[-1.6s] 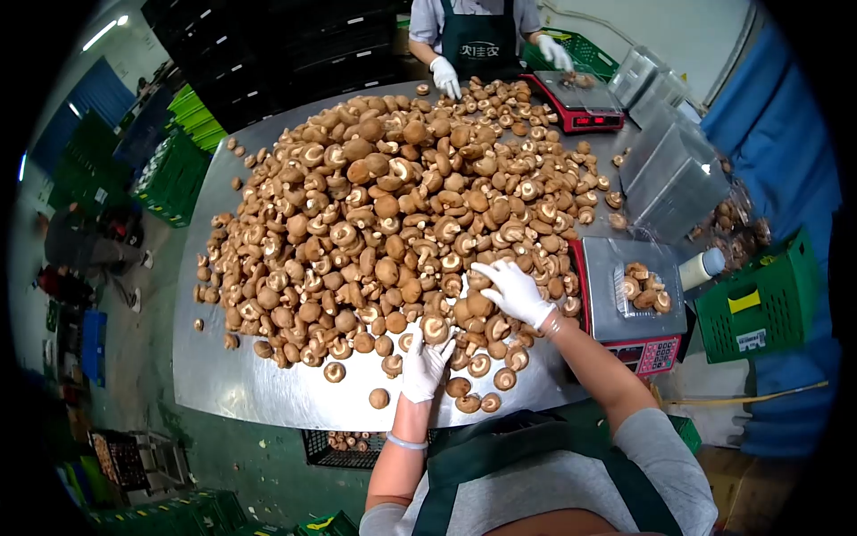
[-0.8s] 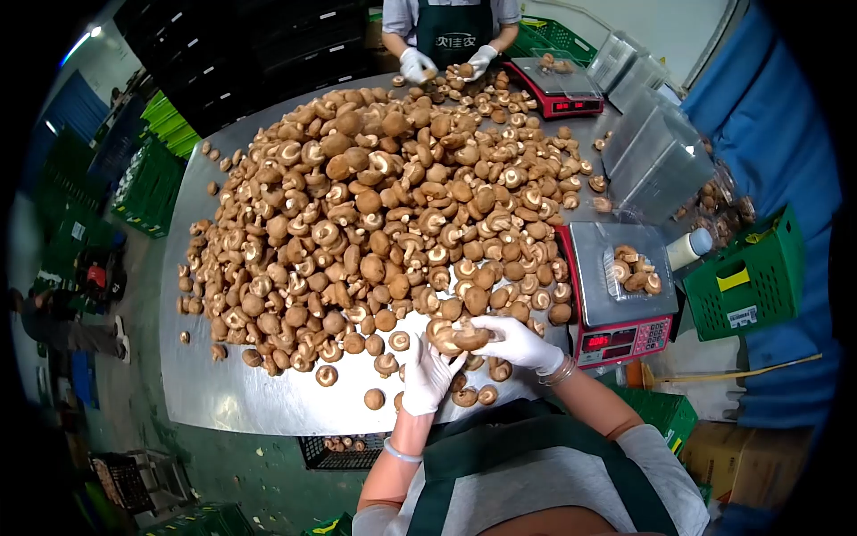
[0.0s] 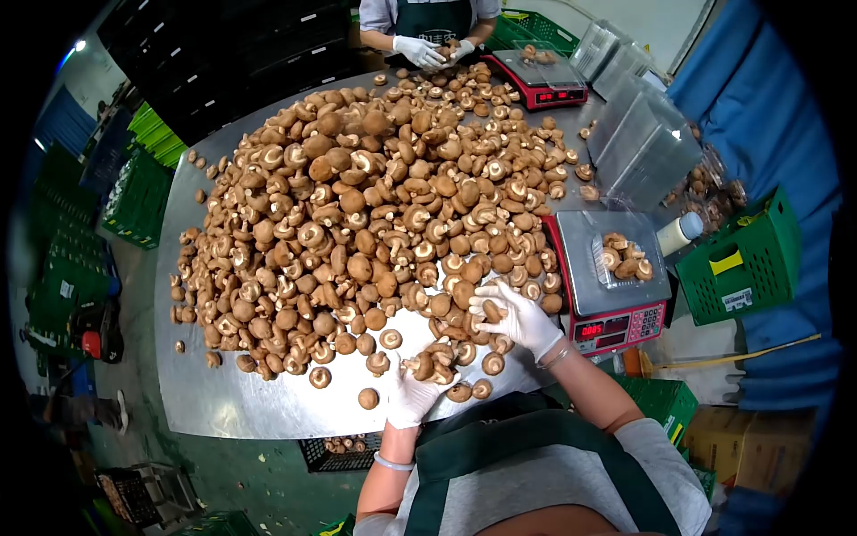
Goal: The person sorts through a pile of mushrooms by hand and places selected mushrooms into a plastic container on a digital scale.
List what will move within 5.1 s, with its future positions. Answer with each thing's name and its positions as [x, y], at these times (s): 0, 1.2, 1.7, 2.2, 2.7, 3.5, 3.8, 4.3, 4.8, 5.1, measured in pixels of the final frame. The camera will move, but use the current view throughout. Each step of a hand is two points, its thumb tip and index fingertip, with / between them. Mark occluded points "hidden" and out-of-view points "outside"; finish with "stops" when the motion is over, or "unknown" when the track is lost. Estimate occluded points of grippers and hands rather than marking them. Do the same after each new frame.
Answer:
handful of shiitake mushrooms: [433, 363] [340, 433] [388, 364] [536, 287] [645, 247] [622, 260] stops
brown shiitake mushroom: hidden hidden [421, 306] [561, 280] [680, 237] hidden hidden hidden hidden hidden
brown shiitake mushroom: hidden hidden hidden hidden hidden hidden hidden hidden [554, 275] [634, 286]
left hand: [393, 352]/[435, 337] [299, 436]/[321, 406] [347, 364]/[372, 340] [529, 268]/[541, 259] [648, 245]/[643, 224] [408, 451]/[379, 445] [429, 399]/[416, 406] [505, 288]/[496, 250] [551, 278]/[551, 275] [612, 288]/[607, 277]
right hand: [504, 282]/[477, 294] [432, 317]/[423, 290] [422, 318]/[408, 294] [548, 302]/[548, 252] [687, 258]/[669, 211] [680, 249]/[683, 218] [662, 264]/[665, 225] [673, 270]/[680, 234] [669, 260]/[673, 244] [629, 301]/[634, 269]

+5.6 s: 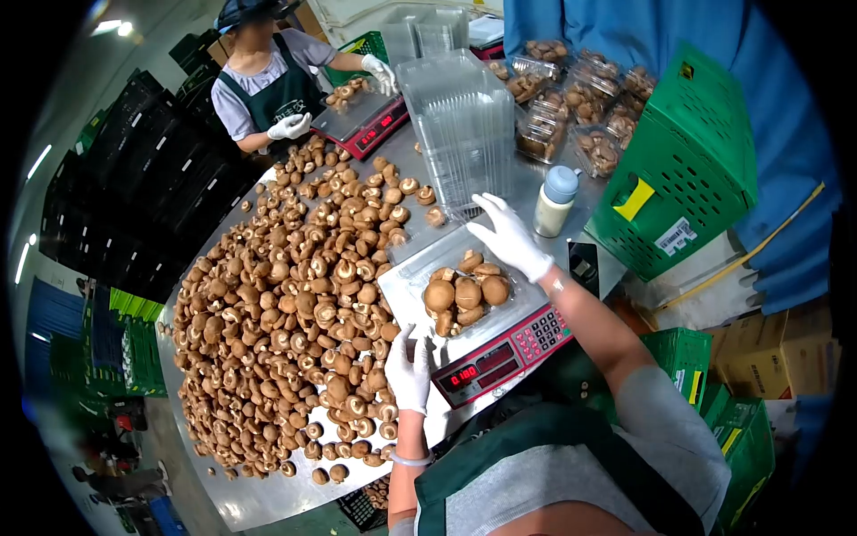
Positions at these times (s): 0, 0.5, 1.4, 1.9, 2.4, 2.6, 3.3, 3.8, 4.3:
left hand: [423, 342]/[412, 326] [426, 342]/[429, 331] [485, 314]/[472, 285] [465, 288]/[460, 285] [432, 377]/[423, 362] [419, 406]/[414, 392] [342, 473]/[352, 455] [322, 531]/[315, 530] [322, 422]/[314, 409]
right hand: [471, 228]/[478, 195] [511, 287]/[515, 269] [512, 295]/[514, 308] [511, 296]/[519, 299] [464, 316]/[464, 290] [462, 301]/[465, 291] [343, 453]/[327, 438] [308, 439]/[296, 429] [464, 305]/[464, 280]

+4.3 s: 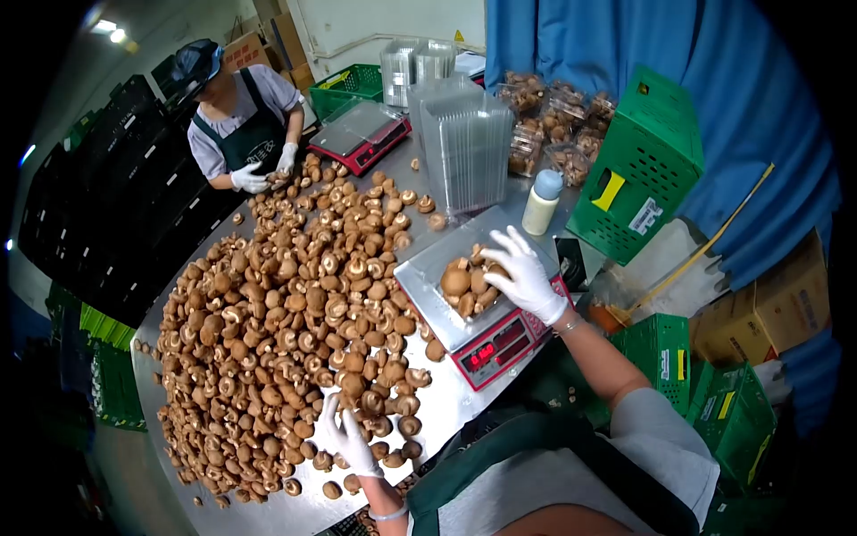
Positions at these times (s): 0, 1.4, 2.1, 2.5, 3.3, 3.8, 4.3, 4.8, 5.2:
clear plastic clamshell container: [473, 281] [534, 70] hidden hidden hidden hidden hidden hidden hidden
clear plastic clamshell container: hidden hidden [458, 132] [464, 230] [464, 273] stops
brown shiitake mushroom: hidden hidden hidden hidden hidden [376, 401] [376, 379] [413, 343] [442, 315]
brown shiitake mushroom: hidden hidden hidden hidden hidden hidden [288, 444] outside hidden
left hand: [345, 414]/[335, 401] [463, 323]/[456, 313] [458, 391]/[459, 379] [430, 424]/[430, 415] [359, 406]/[348, 408] [363, 400]/[345, 397] [298, 447]/[287, 453] outside [337, 462]/[317, 455]
right hand: [489, 273]/[488, 251] [575, 94]/[569, 95] [466, 120]/[476, 114] [505, 228]/[501, 224] [345, 379]/[340, 370] [374, 406]/[365, 393] [376, 391]/[363, 366] [450, 258]/[447, 244] [369, 374]/[368, 358]

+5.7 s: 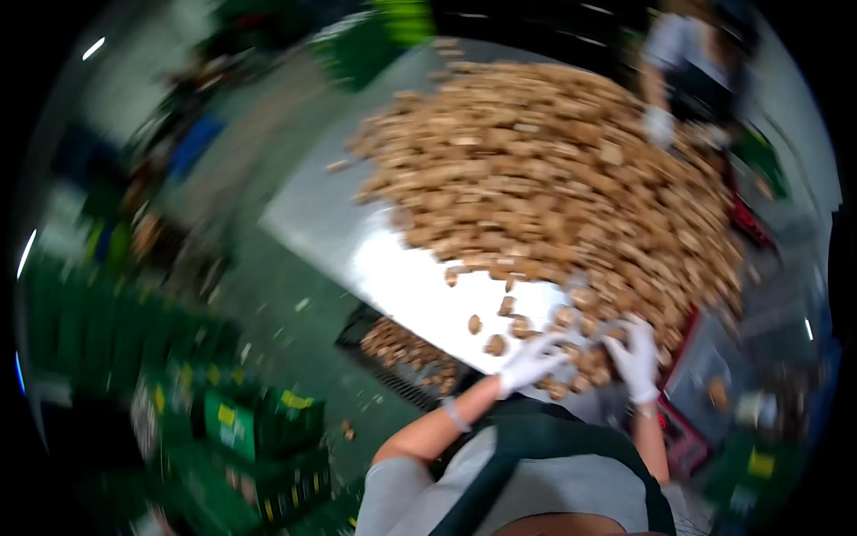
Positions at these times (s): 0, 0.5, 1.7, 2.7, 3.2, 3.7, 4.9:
handful of shiitake mushrooms: hidden [542, 358] [523, 350] [514, 324] [669, 368] [715, 375] [720, 378]
left hand: [566, 359]/[569, 339] [546, 347]/[564, 342] [517, 345]/[528, 328] [509, 335]/[498, 312] [660, 371]/[660, 342] [613, 405]/[615, 395] [452, 214]/[432, 195]
right hand: [606, 347]/[617, 331] [612, 310]/[621, 292] [580, 311]/[579, 279] [527, 336]/[505, 322] [694, 378]/[694, 353] [724, 373]/[731, 361] [526, 186]/[536, 152]

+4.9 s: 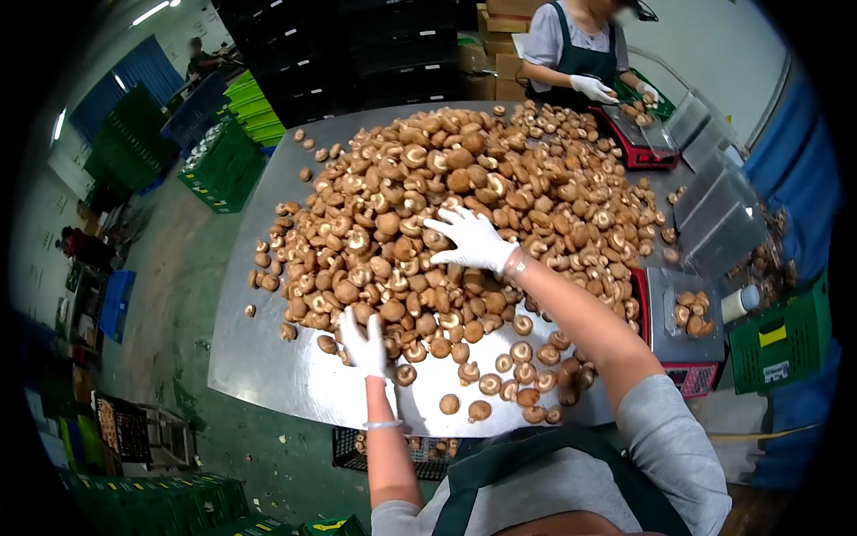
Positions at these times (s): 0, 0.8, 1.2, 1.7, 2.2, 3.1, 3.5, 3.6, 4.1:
pair of large shiitake mushrooms: hidden hidden hidden hidden hidden [441, 298] [454, 290] [479, 296] [573, 329]
left hand: [378, 320]/[351, 310] [543, 347]/[534, 310] [328, 321]/[315, 312] [362, 310]/[343, 303] [477, 340]/[460, 315] [391, 312]/[374, 298] [351, 341]/[354, 335] [384, 343]/[373, 342] [429, 341]/[413, 337]
right hand: [434, 265]/[429, 225] [532, 302]/[516, 282] [399, 293]/[379, 255] [379, 318]/[355, 297] [480, 314]/[457, 298] [449, 304]/[434, 281] [459, 296]/[447, 284] [479, 285]/[461, 283] [587, 308]/[559, 303]

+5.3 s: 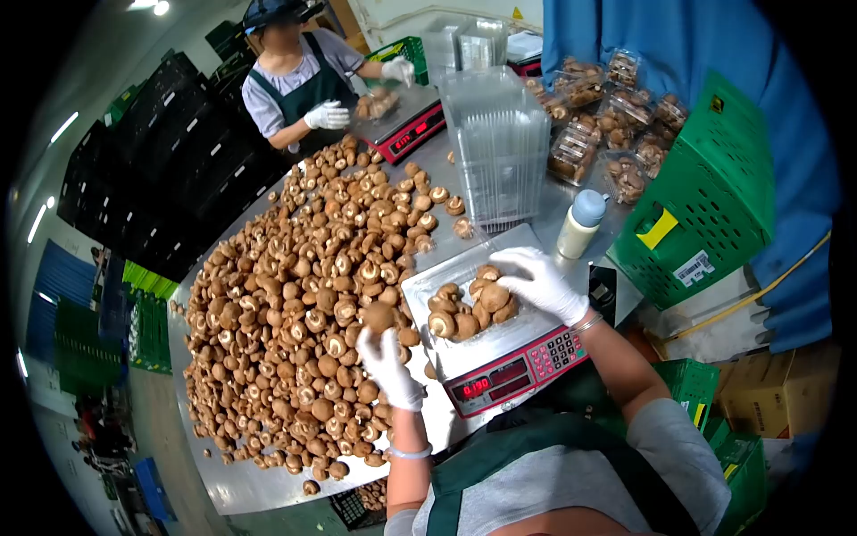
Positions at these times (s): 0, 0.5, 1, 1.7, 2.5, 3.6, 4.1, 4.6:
left hand: [386, 335]/[371, 326] [315, 523]/[314, 531] [398, 395]/[385, 379] [332, 476]/[339, 463] [305, 445]/[301, 437] [374, 377]/[372, 364] [409, 326]/[401, 313] [427, 329]/[407, 305]
right hand: [502, 284]/[496, 258] [491, 283]/[487, 265] [444, 312]/[445, 302] [328, 361]/[321, 342] [476, 300]/[478, 281] [494, 281]/[489, 256] [499, 300]/[495, 275] [440, 299]/[434, 283]

